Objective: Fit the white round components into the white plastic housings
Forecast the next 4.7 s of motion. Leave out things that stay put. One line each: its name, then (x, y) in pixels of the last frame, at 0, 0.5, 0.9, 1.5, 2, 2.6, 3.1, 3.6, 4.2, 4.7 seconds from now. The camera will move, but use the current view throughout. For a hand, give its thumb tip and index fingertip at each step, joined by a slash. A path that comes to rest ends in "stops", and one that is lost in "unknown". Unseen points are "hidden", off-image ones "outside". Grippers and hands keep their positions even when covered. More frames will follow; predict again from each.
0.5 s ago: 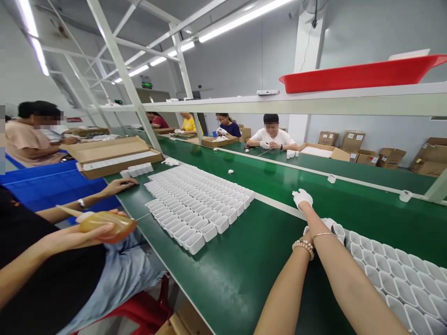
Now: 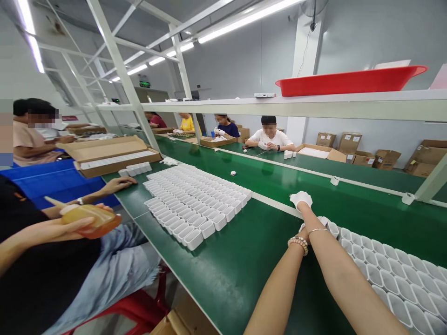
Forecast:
white plastic housing: hidden hidden (397, 229) (399, 229) (397, 229) (395, 231) (406, 232) (417, 226) outside (434, 241)
white round component: hidden (357, 180) outside hidden hidden outside hidden hidden hidden hidden

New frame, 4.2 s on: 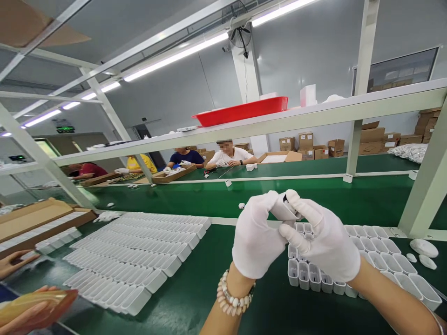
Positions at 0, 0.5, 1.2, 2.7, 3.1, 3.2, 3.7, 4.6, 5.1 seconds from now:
white plastic housing: (283, 208) (280, 220) (291, 238) (280, 221) (284, 225) (284, 225) (284, 226) (246, 219) (291, 234)
white round component: (291, 205) (281, 221) (293, 238) (280, 221) (284, 227) (284, 226) (284, 225) hidden hidden
left hand: (284, 214)/(285, 203) (293, 216)/(290, 197) (303, 239)/(288, 240) unknown
right hand: (285, 225)/(286, 191) (284, 233)/(279, 215) (296, 222)/(291, 233) (293, 230)/(277, 229) (309, 219)/(284, 227) unknown

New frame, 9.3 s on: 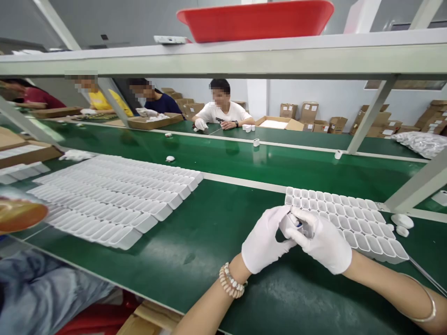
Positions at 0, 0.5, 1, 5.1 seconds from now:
white plastic housing: (288, 225) (271, 237) (278, 239) (388, 193)
left hand: (292, 236)/(290, 208) (292, 243)/(294, 224) (298, 246)/(300, 235) unknown
right hand: (288, 228)/(284, 221) (289, 240)/(292, 244) (288, 242)/(294, 247) unknown

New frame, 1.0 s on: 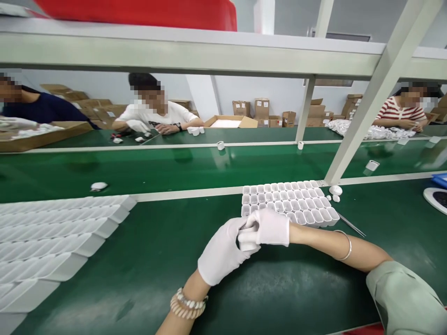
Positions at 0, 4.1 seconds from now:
white plastic housing: (247, 239) (327, 171)

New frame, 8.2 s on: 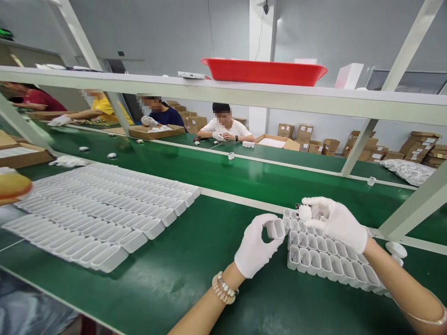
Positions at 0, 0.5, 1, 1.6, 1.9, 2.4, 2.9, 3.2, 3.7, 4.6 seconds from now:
white plastic housing: (276, 229) (279, 235) (279, 246) (278, 245) (278, 245) (278, 245) (277, 244) (277, 245) (277, 247) (283, 243)
white round component: (305, 212) (312, 223) (300, 238) (297, 237) (298, 238) (299, 237) (298, 236) (297, 237) (296, 238) (306, 233)
left hand: (276, 235)/(274, 220) (274, 230)/(283, 229) (274, 232)/(284, 238) (276, 231)/(283, 236) (277, 231)/(283, 236) (277, 229)/(283, 236) (276, 230)/(282, 235) (275, 231)/(282, 236) (277, 233)/(283, 237) (274, 231)/(286, 232)
right hand: (305, 222)/(303, 203) (302, 247)/(295, 225) (295, 262)/(288, 247) (294, 259)/(289, 250) (293, 258)/(299, 260) (294, 258)/(286, 246) (294, 258)/(287, 244) (294, 260)/(287, 242) (291, 259)/(292, 261) (285, 257)/(288, 250)

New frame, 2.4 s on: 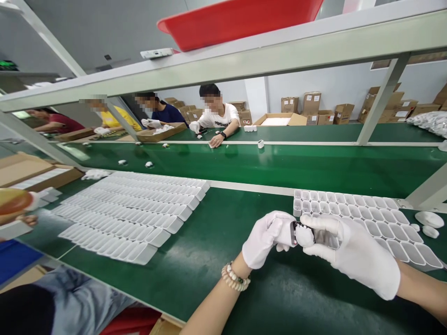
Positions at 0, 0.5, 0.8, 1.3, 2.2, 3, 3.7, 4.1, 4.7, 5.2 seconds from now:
white plastic housing: (287, 234) (286, 233) (286, 234) (286, 235) (292, 231) (291, 236) (295, 241) (293, 242) (292, 238) (313, 223)
white round component: (304, 235) (304, 235) (303, 237) (301, 237) (297, 228) (298, 234) (299, 240) (295, 241) (293, 239) hidden
left hand: (284, 218)/(293, 223) (282, 219)/(292, 222) (282, 220)/(291, 222) (284, 221)/(294, 223) (282, 220)/(296, 218) (308, 264)/(299, 230) (293, 240)/(301, 233) (299, 243)/(300, 238) (303, 249)/(292, 232) (304, 245)/(281, 200)
right hand: (307, 245)/(297, 233) (307, 245)/(298, 231) (307, 247)/(297, 229) (304, 247)/(305, 248) (297, 244)/(299, 237) (297, 241)/(295, 226) (308, 236)/(291, 237) (300, 248)/(298, 234) (294, 245)/(290, 239) (305, 208)/(310, 229)

